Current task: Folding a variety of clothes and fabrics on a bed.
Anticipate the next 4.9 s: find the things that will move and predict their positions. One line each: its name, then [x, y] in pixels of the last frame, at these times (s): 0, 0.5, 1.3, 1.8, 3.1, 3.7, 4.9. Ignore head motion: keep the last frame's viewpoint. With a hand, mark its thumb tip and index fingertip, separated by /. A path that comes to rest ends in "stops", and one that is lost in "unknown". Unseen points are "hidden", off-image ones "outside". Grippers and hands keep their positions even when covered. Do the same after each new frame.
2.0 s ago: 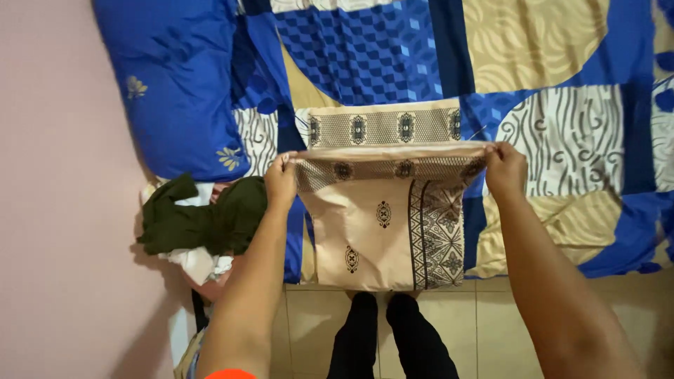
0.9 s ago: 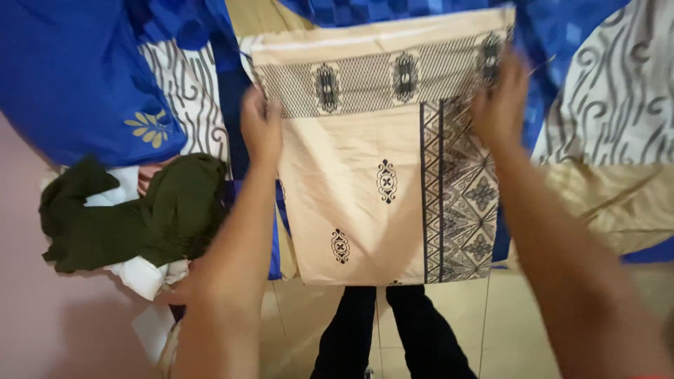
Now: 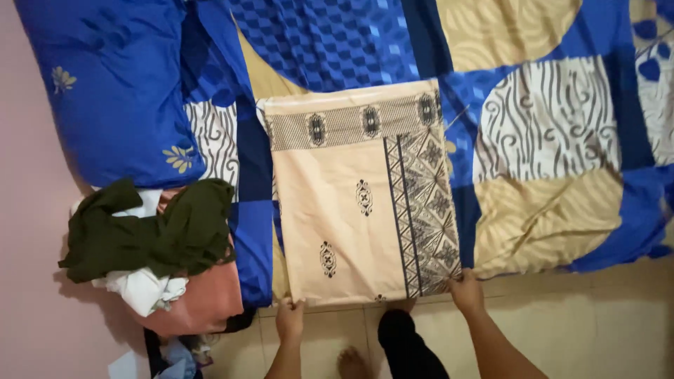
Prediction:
beige cloth with black patterns: [363, 195] [372, 186] [360, 213] [336, 166] [334, 153] [334, 153] [340, 157]
left hand: [300, 298]/[294, 302] [295, 293]/[295, 293] [274, 297]/[275, 281] [247, 151]/[246, 151] [290, 158]/[273, 136] [277, 155]/[256, 138] [271, 209]/[261, 211]
right hand: [446, 277]/[456, 275] [457, 290]/[454, 295] [480, 276]/[473, 266] [421, 133]/[423, 130] [347, 141]/[360, 117] [366, 130]/[379, 107] [322, 229]/[323, 199]

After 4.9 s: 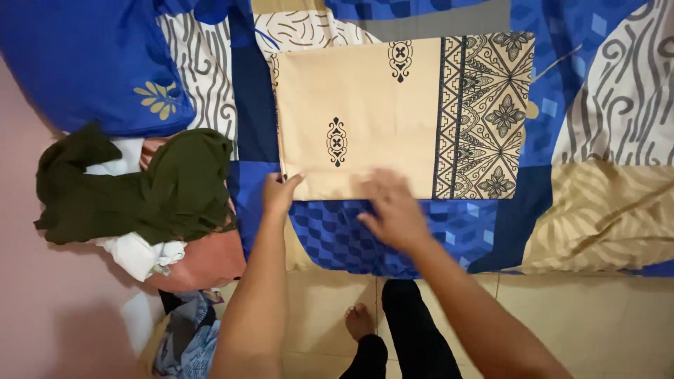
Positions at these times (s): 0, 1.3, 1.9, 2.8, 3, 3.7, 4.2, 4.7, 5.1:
beige cloth with black patterns: [400, 119] [509, 95] [494, 108] [386, 123] [391, 124] [440, 270] [407, 149] [418, 142] [438, 154]
left hand: [302, 174]/[290, 173] [517, 117]/[510, 85] [433, 182]/[418, 154] [293, 201]/[269, 182] [287, 204]/[262, 188] [224, 247]/[221, 240] [284, 143]/[282, 144] [303, 161]/[306, 154] [322, 155]/[322, 142]
right hand: [363, 214]/[369, 176] [496, 178]/[494, 175] [503, 180]/[506, 177] [491, 182]/[521, 170] [488, 173]/[506, 154] [632, 213]/[635, 188] [378, 196]/[371, 187] [293, 224]/[325, 185] [363, 233]/[368, 219]

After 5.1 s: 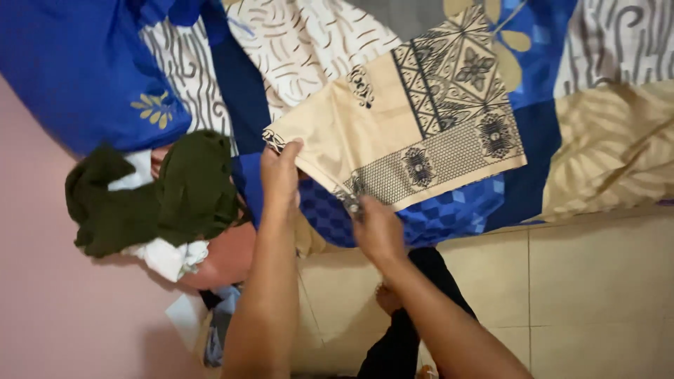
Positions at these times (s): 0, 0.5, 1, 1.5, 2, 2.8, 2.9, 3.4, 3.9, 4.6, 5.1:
beige cloth with black patterns: [405, 118] [469, 98] [466, 90] [466, 90] [466, 90] [444, 102] [443, 100] [354, 120] [382, 112] [370, 123] [357, 122]
left hand: [301, 141]/[300, 129] [451, 23]/[439, 34] [427, 170]/[423, 132] [463, 187]/[470, 144] [424, 174]/[425, 159] [367, 82]/[346, 66] [374, 93]/[364, 92] [375, 137]/[376, 137] [332, 182]/[319, 176] [370, 139]/[342, 107] [288, 75]/[260, 55]
right hand: [359, 213]/[363, 198] [506, 150]/[503, 150] [493, 144]/[505, 133] [360, 145]/[354, 105] [390, 81]/[400, 27] [421, 197]/[435, 150] [408, 213]/[410, 171] [433, 238]/[427, 208] [455, 164]/[448, 159] [339, 102]/[335, 64] unknown

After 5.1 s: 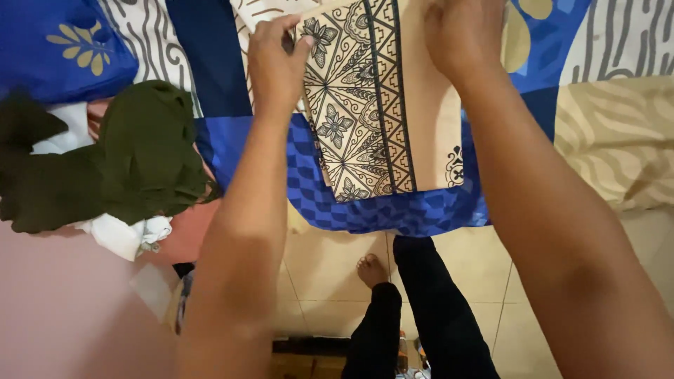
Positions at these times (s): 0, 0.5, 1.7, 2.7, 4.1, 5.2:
beige cloth with black patterns: [381, 100] [378, 92] [379, 98] [626, 364] hidden outside
left hand: [307, 34]/[275, 3] [309, 33]/[289, 11] [344, 168]/[340, 170] [502, 347]/[504, 314] unknown

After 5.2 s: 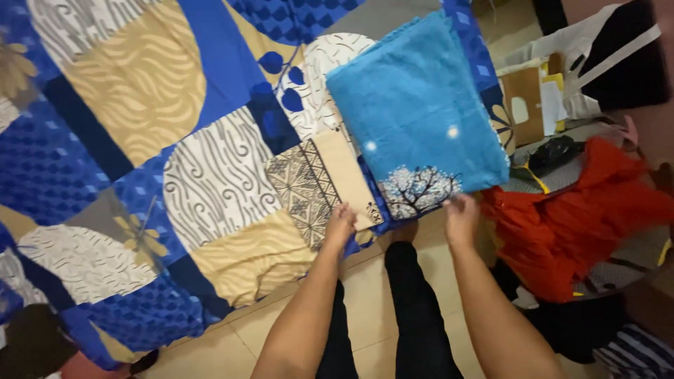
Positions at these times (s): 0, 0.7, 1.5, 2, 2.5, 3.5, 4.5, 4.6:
beige cloth with black patterns: [321, 187] [313, 168] [313, 168] [313, 168] [313, 168] [313, 168] [330, 177] [338, 178]
light blue fleece blanket with tree print: [418, 116] [407, 102] [407, 108] [418, 105] [411, 105] [217, 190] stops
left hand: [352, 210]/[350, 202] [389, 154]/[381, 153] [393, 145]/[408, 148] [382, 138]/[401, 139] [384, 150]/[383, 136] [223, 252]/[210, 245] [320, 201]/[320, 197] [325, 201]/[323, 193]
right hand: [445, 200]/[458, 194] [460, 123]/[477, 104] [492, 133]/[516, 118] [522, 117]/[476, 122] [468, 134]/[461, 117] [277, 215]/[281, 197] [369, 188]/[367, 181] [376, 185]/[374, 176]

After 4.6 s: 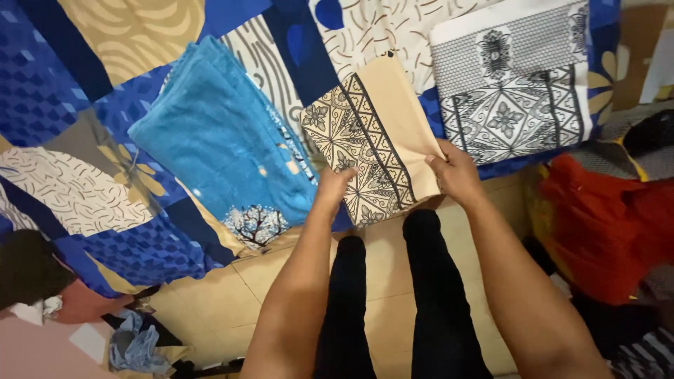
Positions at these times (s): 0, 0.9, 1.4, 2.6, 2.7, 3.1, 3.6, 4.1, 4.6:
beige cloth with black patterns: [374, 142] [495, 70] [493, 75] [496, 92] [496, 92] [496, 92] hidden hidden hidden
light blue fleece blanket with tree print: [225, 145] [225, 145] [225, 145] [226, 167] [226, 175] [292, 147] [561, 46] outside outside
left hand: [357, 170]/[355, 159] [472, 114]/[457, 102] [450, 121]/[442, 123] [229, 204]/[227, 193] [231, 211]/[229, 198] [292, 208]/[282, 184] [480, 145]/[451, 101] [442, 154]/[422, 123] outside
right hand: [428, 158]/[425, 146] [576, 111]/[575, 108] [580, 112]/[587, 108] [274, 175]/[283, 145] [277, 177]/[279, 147] [374, 177]/[376, 137] [620, 102]/[648, 50] [623, 129]/outside unknown

